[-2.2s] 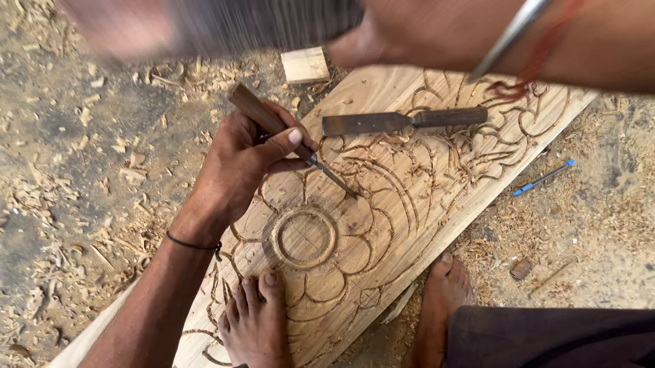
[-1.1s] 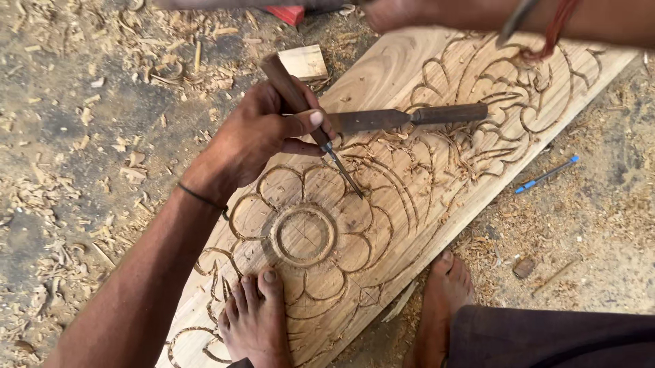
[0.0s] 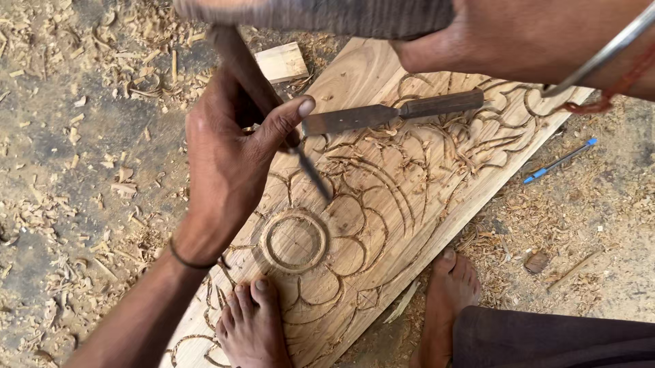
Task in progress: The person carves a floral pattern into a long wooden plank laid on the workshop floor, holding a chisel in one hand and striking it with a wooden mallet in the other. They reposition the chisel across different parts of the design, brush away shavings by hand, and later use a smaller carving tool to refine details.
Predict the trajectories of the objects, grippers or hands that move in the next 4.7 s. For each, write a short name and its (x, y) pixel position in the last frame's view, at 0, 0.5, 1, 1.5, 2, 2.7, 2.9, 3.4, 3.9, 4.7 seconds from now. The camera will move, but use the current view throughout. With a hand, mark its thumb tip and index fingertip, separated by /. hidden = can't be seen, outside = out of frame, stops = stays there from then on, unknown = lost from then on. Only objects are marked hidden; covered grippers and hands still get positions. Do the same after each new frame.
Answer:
narrow carving chisel with wooden handle: (274, 112) (316, 118) (372, 73) (521, 159) (467, 104) (499, 283) (465, 297) (468, 309) (469, 301) (471, 318)
wooden mallet: (327, 14) (441, 31) (596, 122) hidden hidden (503, 359) (499, 363) outside outside (500, 344)
left hand: (305, 102)/(272, 96) (328, 107)/(322, 106) (383, 87)/(391, 74) (514, 179)/(527, 171) (520, 110)/(503, 116) (516, 318)/(477, 292) (477, 326)/(453, 314) (473, 340)/(455, 324) (478, 332)/(463, 316) (473, 340)/(462, 326)
right hand: (432, 216)/(455, 207) (460, 98)/(472, 20) (507, 198)/(520, 174) (435, 337)/(440, 261) (280, 320)/(300, 268) (480, 354)/(509, 335) (452, 365)/(474, 352) outside outside outside

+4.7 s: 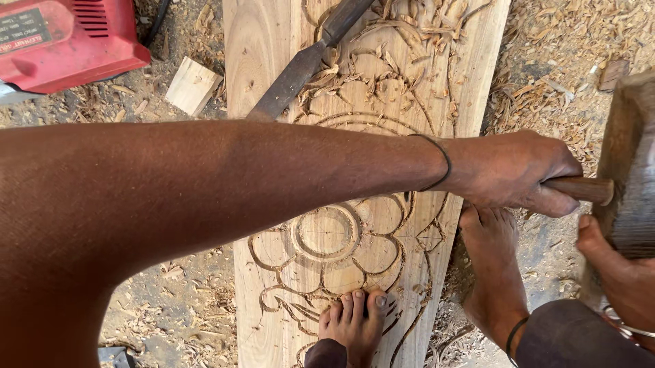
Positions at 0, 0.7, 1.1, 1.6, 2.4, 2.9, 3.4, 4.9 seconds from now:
narrow carving chisel with wooden handle: (561, 187) (562, 131) (580, 113) (581, 129) (566, 119) (488, 59) (450, 58) (441, 68)
wooden mallet: (626, 179) (624, 253) (625, 255) (632, 240) (642, 144) (643, 144) (643, 153) hidden
left hand: (575, 210)/(556, 199) (581, 155)/(574, 141) (599, 134)/(584, 127) (601, 157)/(585, 148) (571, 142)/(557, 136) (557, 24)/(540, 13) (503, 33)/outside (491, 25)/(487, 8)
right hand: (590, 236)/(595, 245) (602, 205)/(599, 218) (606, 194)/(604, 209) (610, 191)/(608, 206) (607, 204)/(604, 206) (590, 207)/(601, 210) (581, 202)/outside unknown

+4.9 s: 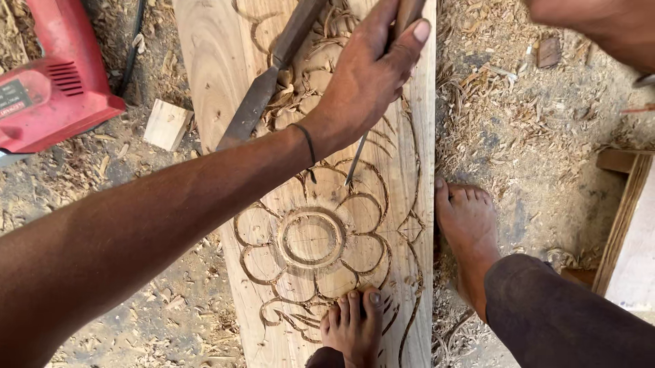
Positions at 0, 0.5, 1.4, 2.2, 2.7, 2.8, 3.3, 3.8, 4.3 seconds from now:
narrow carving chisel with wooden handle: (389, 72) (421, 78) (459, 114) (446, 135) (394, 72) (373, 46) (371, 92) (322, 134) (317, 173)
wooden mallet: hidden (607, 22) (634, 102) (637, 87) (593, 100) (604, 93) (564, 126) (555, 58) (396, 55)
left hand: (422, 28)/(419, 13) (460, 53)/(458, 43) (506, 110)/(501, 101) (465, 158)/(457, 127) (419, 11)/(399, 25) (427, 5)/(390, 50) (416, 61)/(389, 92) (352, 106)/(333, 136) (349, 167)/(349, 183)

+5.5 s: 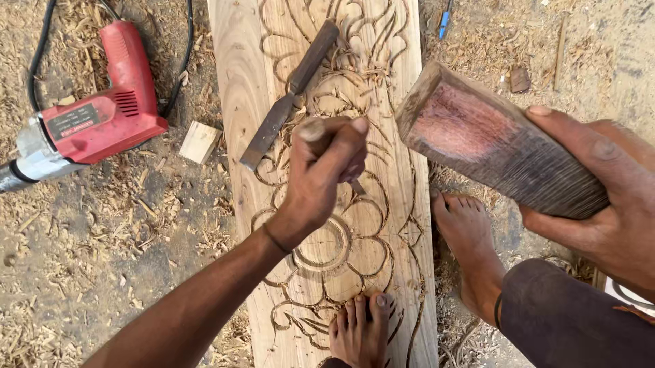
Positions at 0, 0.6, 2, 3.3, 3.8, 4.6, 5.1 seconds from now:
narrow carving chisel with wooden handle: (327, 151) (312, 166) (425, 260) (440, 243) (457, 238) (456, 224) (457, 220)
wooden mallet: (512, 148) (503, 163) (564, 307) (571, 311) (591, 311) (597, 289) (592, 281)
left hand: (356, 122)/(342, 161) (353, 136)/(341, 176) (461, 298)/(442, 291) (482, 260)/(481, 258) (498, 254)/(495, 250) (494, 236)/(505, 226) (494, 229)/(499, 221)
right hand: (379, 298)/(361, 304) (381, 300)/(365, 307) (384, 304)/(375, 299) (536, 334)/(497, 315) (573, 324)/(526, 320) (562, 312)/(547, 298) (564, 302)/(540, 292)

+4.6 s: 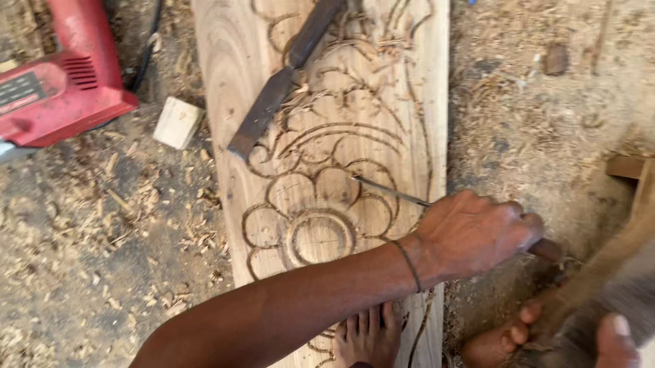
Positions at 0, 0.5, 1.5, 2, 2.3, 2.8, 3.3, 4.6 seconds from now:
narrow carving chisel with wooden handle: (466, 219) (467, 214) (324, 15) (322, 212) (282, 171) (344, 234) (361, 260) (362, 243)
wooden mallet: (609, 291) (607, 285) (629, 244) hidden hidden hidden hidden hidden
left hand: (508, 234)/(519, 223) (507, 226)/(513, 217) (372, 14)/(373, 51) (355, 192)/(356, 206) (297, 172)/(298, 163) (368, 242)/(370, 224) (370, 258)/(371, 236) (367, 246)/(366, 224)
right hand: (571, 314)/(552, 296) (576, 305)/(548, 291) (446, 280)/(423, 276) (405, 281)/(385, 281) (402, 272)/(385, 268) (502, 214)/(518, 199) (506, 211)/(522, 204) (513, 210)/(527, 209)

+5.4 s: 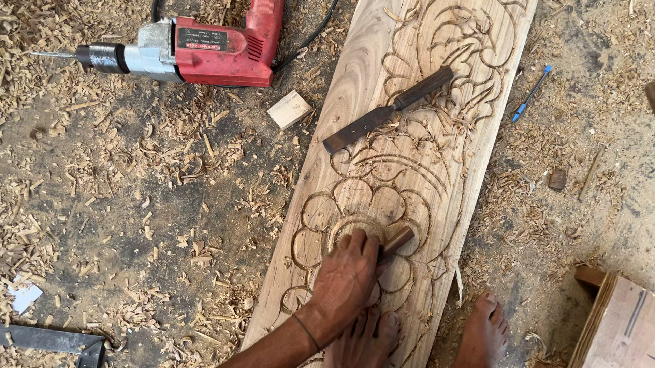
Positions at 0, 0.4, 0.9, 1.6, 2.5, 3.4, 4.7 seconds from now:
narrow carving chisel with wooden handle: (377, 256) (363, 266) (384, 255) (354, 254) (355, 294) (329, 277) (318, 245)
wooden mallet: (650, 94) outside outside (564, 209) (433, 186) (430, 181) (393, 116)
wide flat chisel: (390, 108) (390, 108) (390, 108) (390, 108) (390, 108) (398, 109) (459, 33)
left hand: (377, 266)/(370, 245) (335, 261)/(355, 227) (361, 279)/(375, 249) (346, 282)/(343, 246) (347, 315)/(337, 297) (333, 291)/(319, 266) (345, 238)/(321, 233)
right hand: (495, 294)/(501, 301) (494, 293)/(501, 302) (495, 294)/(503, 300) (563, 250)/(577, 209) (464, 202)/(436, 159) (429, 113)/(422, 93) (427, 133)/(404, 96)

